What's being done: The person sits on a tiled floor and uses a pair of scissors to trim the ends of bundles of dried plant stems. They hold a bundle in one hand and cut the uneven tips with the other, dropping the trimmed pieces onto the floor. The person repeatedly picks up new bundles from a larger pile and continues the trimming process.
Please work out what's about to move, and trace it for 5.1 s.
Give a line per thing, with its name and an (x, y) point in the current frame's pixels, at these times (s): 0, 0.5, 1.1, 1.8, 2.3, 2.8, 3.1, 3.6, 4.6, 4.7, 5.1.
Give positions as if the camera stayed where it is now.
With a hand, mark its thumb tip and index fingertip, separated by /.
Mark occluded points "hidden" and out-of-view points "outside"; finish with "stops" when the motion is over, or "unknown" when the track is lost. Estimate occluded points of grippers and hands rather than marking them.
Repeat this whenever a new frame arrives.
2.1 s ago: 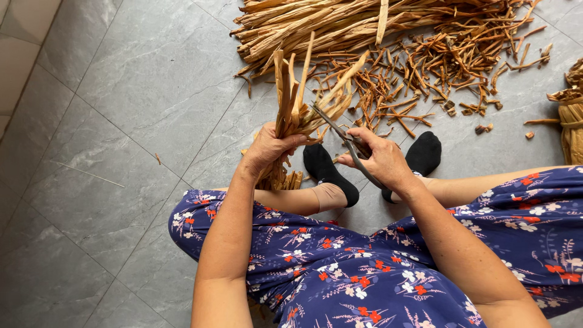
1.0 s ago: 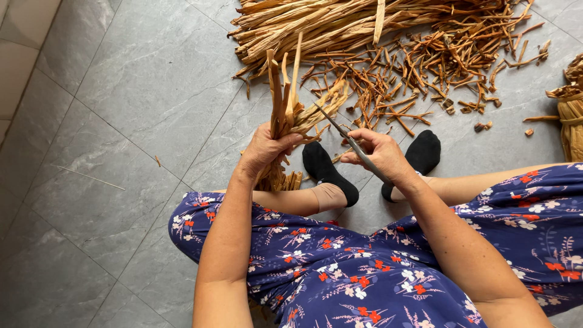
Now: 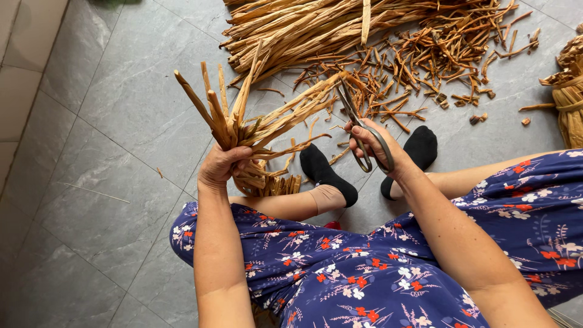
metal scissors: (358, 125) (374, 113) (382, 110) (390, 106) (369, 120) (370, 117) (381, 118) (350, 136) (310, 156) (305, 142) (323, 140)
bundle of dried stems: (237, 138) (236, 142) (236, 141) (240, 144) (226, 141) (232, 145) (227, 141) (236, 142) (241, 141) (241, 142) (221, 132)
left hand: (248, 149)/(251, 136) (249, 154)/(253, 135) (250, 150)/(253, 138) (255, 154)/(256, 144) (237, 149)/(240, 138) (245, 154)/(250, 140) (239, 149)/(243, 139) (250, 153)/(255, 141) (253, 151)/(260, 134) (254, 153)/(261, 136) (229, 141)/(237, 124)
right hand: (354, 127)/(348, 129) (360, 122)/(365, 109) (369, 121)/(371, 112) (382, 104)/(379, 107) (370, 120)/(359, 123) (370, 116)/(359, 121) (378, 113)/(369, 122) (351, 127)/(337, 135) (309, 136)/(301, 159) (313, 132)/(301, 146) (318, 138)/(315, 147)

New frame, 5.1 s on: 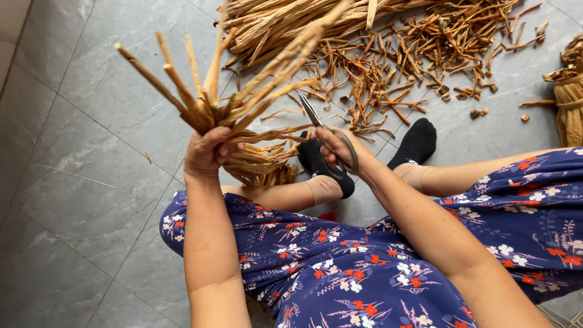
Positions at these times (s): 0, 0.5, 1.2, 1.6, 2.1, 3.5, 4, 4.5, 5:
metal scissors: (323, 132) (329, 124) (338, 131) (323, 132) (329, 144) (346, 154) (346, 154) hidden hidden
bundle of dried stems: (217, 120) (215, 122) (198, 117) (206, 119) (185, 121) (120, 150) (176, 176) (29, 285) (230, 230)
left hand: (225, 130)/(235, 113) (223, 130)/(232, 112) (205, 121)/(215, 106) (215, 123)/(225, 106) (201, 123)/(215, 105) (180, 63)/(197, 44) (297, 81)/(302, 70) (20, 319)/(23, 293) (233, 198)/(241, 189)
right hand: (318, 130)/(313, 139) (338, 112)/(315, 126) (343, 127)/(330, 137) (327, 127)/(315, 138) (332, 141)/(320, 149) (253, 121)/(252, 96) (270, 7)/(262, 19) (381, 14)/(373, 16) (368, 61)/(360, 59)

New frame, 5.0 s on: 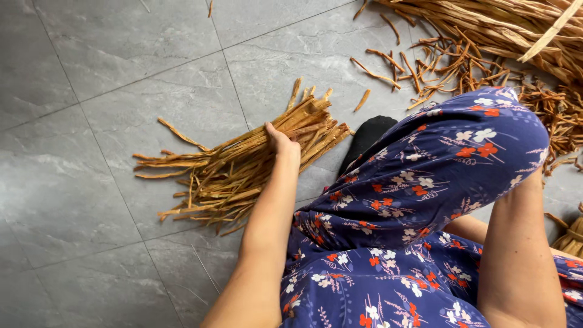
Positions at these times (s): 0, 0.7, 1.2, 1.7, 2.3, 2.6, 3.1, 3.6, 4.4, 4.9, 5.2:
metal scissors: hidden hidden hidden (434, 171) (430, 170) (430, 170) (428, 169) (426, 169) (435, 159) (472, 172) (472, 172)
bundle of dried stems: (260, 153) (282, 164) (294, 152) (325, 88) (390, 67) stops
bundle of dried stems: hidden hidden hidden hidden hidden hidden hidden (487, 13) outside (456, 107) (493, 95)
flat pale stem strip: (551, 32) (551, 32) (551, 32) (551, 32) (551, 32) outside hidden hidden hidden hidden hidden
stack of cut dried stems: (255, 182) (286, 186) (288, 167) (319, 104) (358, 91) stops
left hand: (264, 124)/(271, 123) (320, 182)/(297, 130) (305, 169)/(313, 124) (321, 112)/(322, 59) (545, 59)/(546, 50) (536, 78)/(539, 55) (443, 15)/outside (465, 13)/outside (547, 10)/(531, 22) (461, 142)/(452, 140) (506, 114)/(503, 110)
right hand: (512, 114)/(505, 107) (469, 145)/(461, 138) (448, 161)/(443, 157) (422, 180)/(431, 179) (415, 181)/(435, 180) (415, 181)/(434, 180) (414, 181)/(432, 181) (410, 180)/(427, 179) (421, 157)/(425, 160) (465, 113)/(441, 116) (534, 108)/(504, 97)

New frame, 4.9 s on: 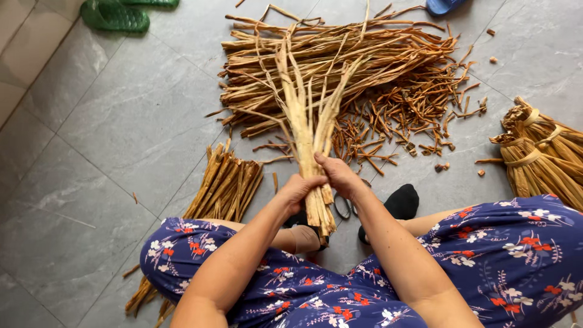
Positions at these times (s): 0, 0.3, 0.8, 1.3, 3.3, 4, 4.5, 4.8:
metal scissors: (344, 200) (344, 200) (344, 200) (344, 200) (347, 179) (350, 183) (387, 169) (332, 158)
bundle of dried stems: (310, 155) (308, 144) (290, 132) (310, 139) hidden (275, 157) (291, 157) (298, 158)
left hand: (326, 178)/(326, 176) (319, 154)/(324, 147) (312, 140)/(314, 137) (319, 142)/(326, 144) unknown
right hand: (319, 153)/(311, 163) (338, 134)/(322, 136) (359, 138)/(334, 138) (327, 149)/(326, 144) (349, 198)/(358, 191) (352, 203)/(362, 189) (381, 176)/(382, 161) (332, 166)/(335, 151)

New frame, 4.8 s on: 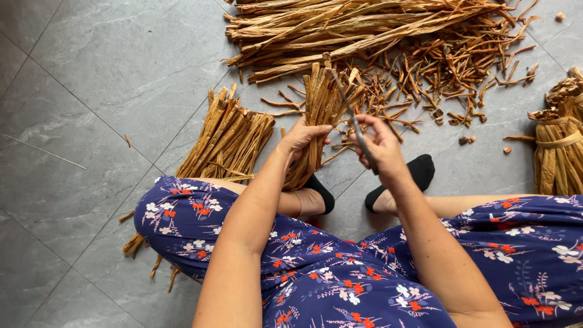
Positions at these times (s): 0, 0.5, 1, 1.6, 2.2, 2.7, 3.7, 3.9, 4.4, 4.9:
metal scissors: (355, 126) (358, 134) (363, 132) (368, 135) (387, 116) (393, 115) (364, 89) (368, 86) (447, 79) (428, 85)
bundle of dried stems: (314, 123) (309, 120) (313, 122) (310, 120) (324, 109) (289, 109) (330, 108) (332, 105) (318, 105) (312, 100)
left hand: (328, 125)/(328, 119) (322, 117)/(328, 107) (326, 123)/(333, 117) (323, 121)/(323, 121) (335, 123)/(334, 118) (306, 115)/(304, 114) (350, 116)/(350, 106) (350, 125)/(353, 111) (334, 122)/(336, 113) (327, 114)/(330, 106)
right hand: (357, 136)/(359, 119) (352, 147)/(361, 131) (357, 143)/(365, 131) (359, 144)/(367, 135) (379, 122)/(380, 117) (382, 119)/(384, 117) (363, 106)/(380, 86) (373, 102)/(389, 82) (420, 92)/(440, 67) (413, 96)/(423, 80)

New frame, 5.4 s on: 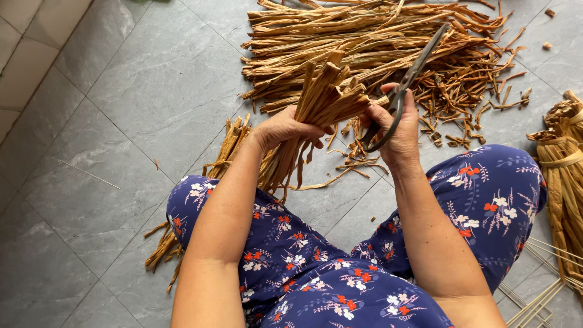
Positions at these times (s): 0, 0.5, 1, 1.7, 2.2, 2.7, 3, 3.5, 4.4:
metal scissors: (404, 88) (391, 114) (381, 100) (373, 90) (362, 101) (396, 70) (416, 64) (481, 96) (471, 126)
bundle of dried stems: (310, 111) (298, 99) (315, 105) (318, 107) (315, 103) (361, 92) (366, 100) (378, 116) (246, 68)
left hand: (324, 135)/(330, 124) (310, 110)/(321, 100) (330, 120)/(338, 111) (320, 128)/(327, 106) (320, 122)/(325, 91) (356, 106)/(342, 63) (364, 120)/(351, 62) (315, 91)/(332, 86) (252, 34)/(258, 50)
right hand: (370, 103)/(383, 89) (375, 109)/(381, 109) (355, 111)/(371, 102) (370, 106)/(376, 75) (358, 116)/(366, 91) (351, 99)/(362, 76) (377, 83)/(387, 59) (424, 119)/(431, 105) (461, 114)/(461, 106)

